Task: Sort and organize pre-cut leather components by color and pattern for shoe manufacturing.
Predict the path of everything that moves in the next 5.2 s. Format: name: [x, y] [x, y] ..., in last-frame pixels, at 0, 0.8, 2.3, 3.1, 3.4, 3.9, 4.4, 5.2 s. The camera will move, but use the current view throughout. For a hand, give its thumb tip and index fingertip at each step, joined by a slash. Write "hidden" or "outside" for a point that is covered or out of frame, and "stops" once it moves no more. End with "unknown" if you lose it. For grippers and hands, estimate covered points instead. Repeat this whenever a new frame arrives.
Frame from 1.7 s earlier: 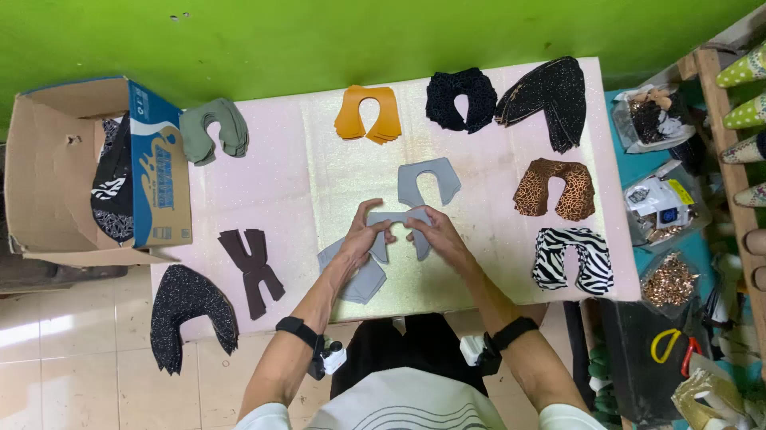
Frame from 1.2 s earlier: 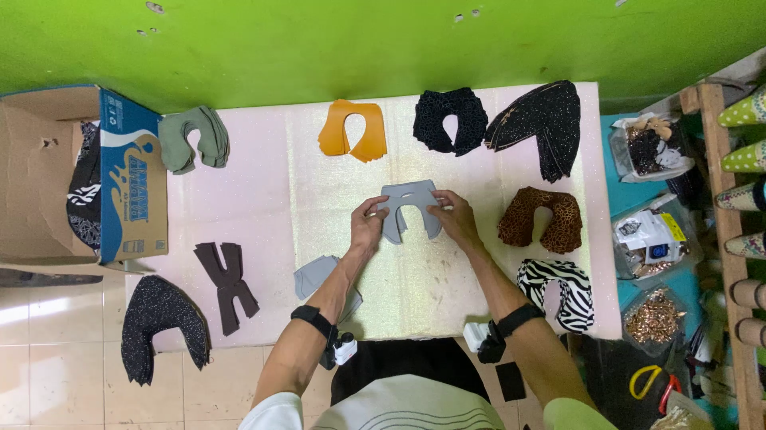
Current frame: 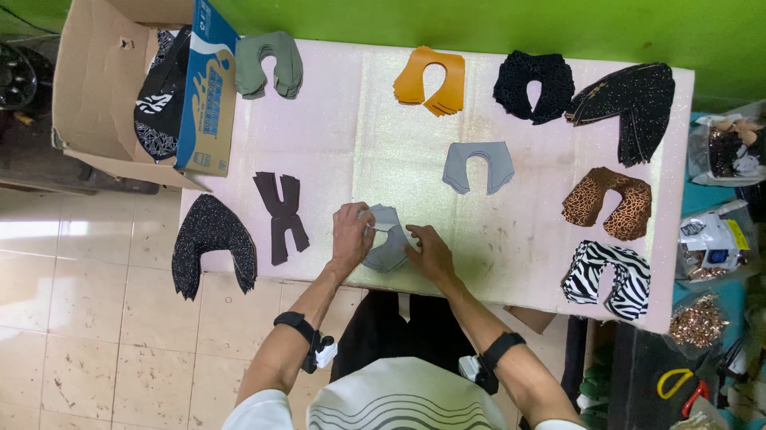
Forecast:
gray U-shaped leather piece: [394, 239] [383, 256] [421, 229] [461, 208] [471, 207] [480, 205] [479, 200] [480, 166]
left hand: [370, 230]/[371, 222] [364, 241]/[368, 236] [411, 213]/[413, 211] [434, 187]/[454, 197] [449, 186]/[469, 192] [459, 191]/[462, 196] [457, 197]/[464, 194] [454, 173]/[449, 162]
right hand: [404, 248]/[407, 227] [396, 253]/[403, 239] [415, 232]/[419, 225] [461, 216]/[462, 199] [477, 203]/[471, 203] [480, 205]/[475, 202] [484, 198]/[477, 193] [498, 174]/[498, 159]

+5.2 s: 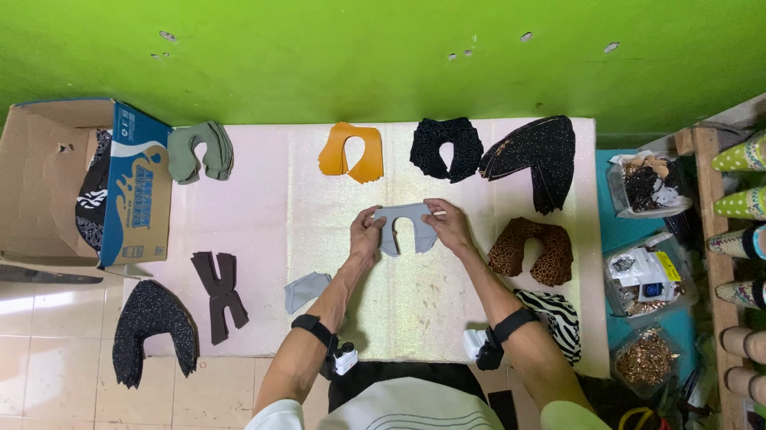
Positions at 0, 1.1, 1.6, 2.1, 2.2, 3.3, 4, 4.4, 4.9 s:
gray U-shaped leather piece: [306, 289] [306, 289] [288, 301] [285, 305] [285, 305] [346, 264] [395, 208] stops
left hand: [384, 219]/[381, 208] [316, 271]/[320, 262] [302, 300]/[301, 269] [299, 299]/[300, 278] [299, 299]/[299, 279] [331, 259]/[343, 254] [371, 229]/[362, 207] [334, 250]/[335, 234] [304, 294]/[303, 270]
right hand: [423, 217]/[423, 202] [354, 267]/[362, 258] [321, 303]/[325, 297] [317, 308]/[318, 304] [316, 309]/[317, 305] [370, 268]/[364, 259] [413, 219]/[424, 196] [385, 229]/[390, 218] [324, 295]/[325, 274]

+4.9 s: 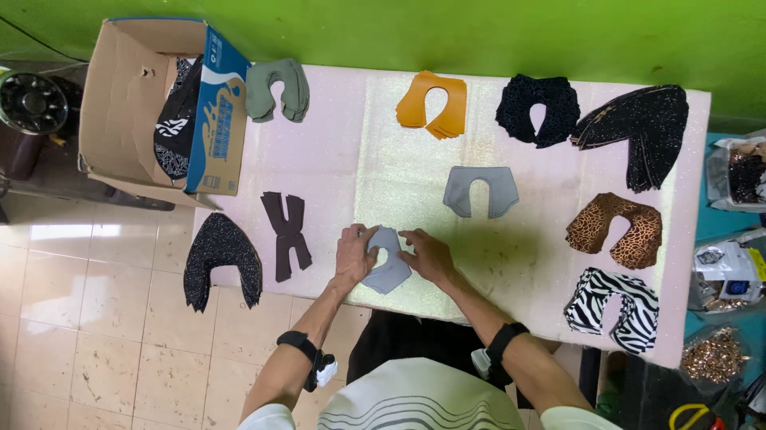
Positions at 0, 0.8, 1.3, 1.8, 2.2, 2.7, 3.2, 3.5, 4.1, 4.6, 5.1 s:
gray U-shaped leather piece: [394, 254] [366, 257] [369, 259] [366, 255] [381, 246] [402, 246] [464, 226] [481, 204] [474, 173] stops
gray U-shaped leather piece: hidden hidden hidden hidden [385, 275] [385, 275] [385, 275] [385, 275] [385, 275] [377, 246] [357, 252]
left hand: [376, 251]/[377, 227] [362, 255]/[364, 248] [362, 255]/[364, 251] [379, 247]/[383, 232] [384, 212]/[397, 211] [413, 233]/[429, 232] [443, 221]/[457, 220] [455, 218]/[461, 192] [400, 213]/[404, 199] [364, 251]/[369, 226] [356, 257]/[359, 250]
right hand: [398, 254]/[400, 234] [379, 263]/[383, 257] [378, 264]/[383, 257] [377, 256]/[379, 250] [393, 239]/[399, 244] [417, 243]/[420, 245] [474, 239]/[471, 230] [501, 216]/[507, 195] [464, 209]/[467, 201] [385, 249]/[387, 230] [378, 247]/[382, 238]

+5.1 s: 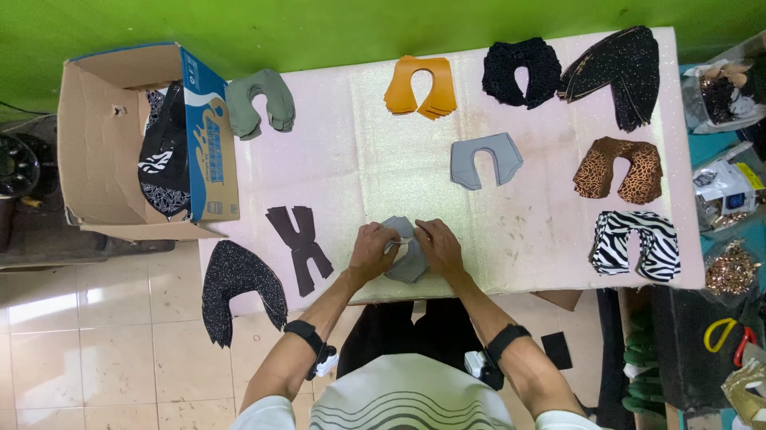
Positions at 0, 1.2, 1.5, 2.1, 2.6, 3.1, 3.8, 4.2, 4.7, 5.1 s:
gray U-shaped leather piece: [405, 239] [403, 230] [407, 236] [460, 192] [482, 152] [481, 144] stops
gray U-shaped leather piece: hidden hidden [427, 250] [427, 250] [427, 250] [427, 250] [407, 239] [400, 245] [436, 213] [479, 175]
left hand: [396, 247]/[398, 239] [402, 236]/[394, 232] [416, 229]/[423, 217] [441, 194]/[444, 186] [462, 168]/[442, 145] [397, 219]/[400, 203] [391, 243]/[393, 221] [394, 249]/[390, 238] [413, 213]/[413, 209] [457, 188]/[459, 174]
right hand: [417, 232]/[417, 223] [411, 238]/[410, 236] [417, 239]/[416, 235] [478, 199]/[475, 181] [506, 160]/[522, 133] [464, 201]/[463, 194] [415, 244]/[415, 237] [409, 250]/[413, 243] [449, 223]/[448, 213] [506, 182]/[501, 173]

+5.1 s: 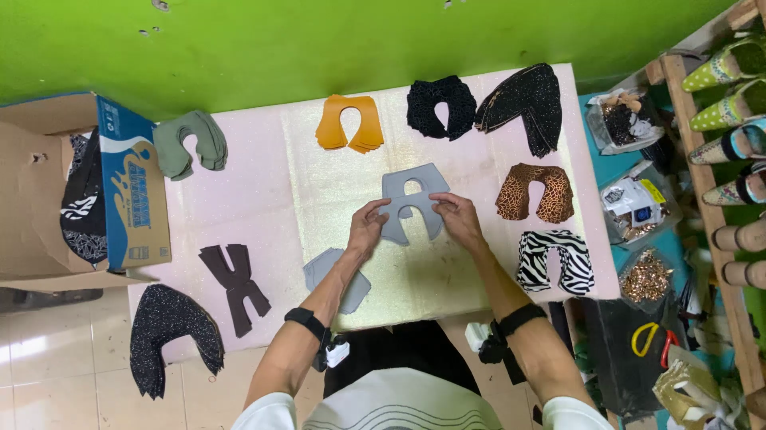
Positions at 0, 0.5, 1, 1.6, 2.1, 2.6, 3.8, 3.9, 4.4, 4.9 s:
gray U-shaped leather piece: [410, 201] [408, 168] [408, 168] [408, 168] [408, 168] hidden hidden hidden hidden hidden
gray U-shaped leather piece: [352, 290] [352, 290] [345, 260] [344, 263] [398, 214] [407, 172] stops
gray U-shaped leather piece: hidden hidden hidden hidden [348, 288] [348, 288] [334, 265] [332, 266] [333, 264] [383, 217]
left hand: [388, 216]/[390, 202] [341, 227]/[343, 212] [320, 269]/[320, 244] [325, 269]/[322, 264] [367, 226]/[368, 223] [364, 196]/[358, 187] [318, 275]/[318, 261] [316, 276]/[317, 261] [325, 273]/[317, 273] [358, 224]/[362, 212]
right hand: [433, 208]/[429, 199] [382, 225]/[384, 220] [337, 269]/[341, 256] [335, 274]/[339, 265] [413, 222]/[417, 206] [418, 182]/[425, 170] [332, 279]/[335, 267] [333, 279]/[335, 267] [333, 272]/[335, 267] [399, 228]/[405, 213]

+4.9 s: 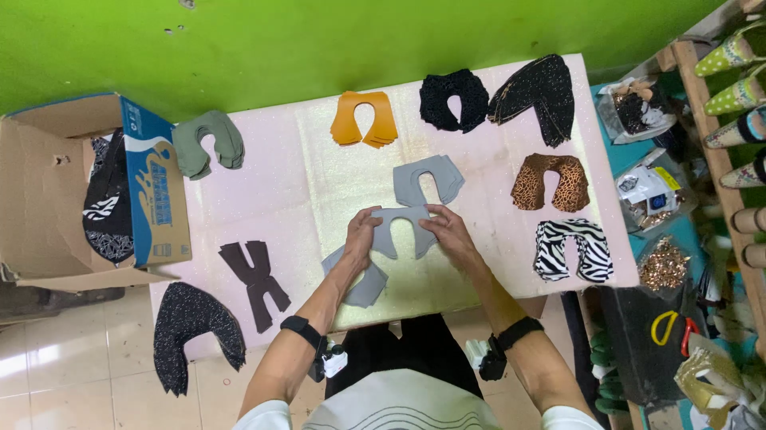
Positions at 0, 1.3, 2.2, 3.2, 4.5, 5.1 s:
gray U-shaped leather piece: [402, 214] [420, 181] [419, 173] [424, 168] [424, 168] hidden
gray U-shaped leather piece: [367, 285] [367, 285] [367, 285] [339, 271] [412, 214] [423, 166]
left hand: [379, 220]/[381, 209] [408, 187]/[402, 183] [380, 196]/[378, 189] [333, 282]/[325, 265] [388, 232]/[395, 221] [389, 200]/[381, 186]
right hand: [420, 222]/[424, 209] [443, 181]/[441, 171] [438, 168]/[444, 161] [352, 286]/[355, 273] [426, 223]/[429, 209] [444, 182]/[450, 169]

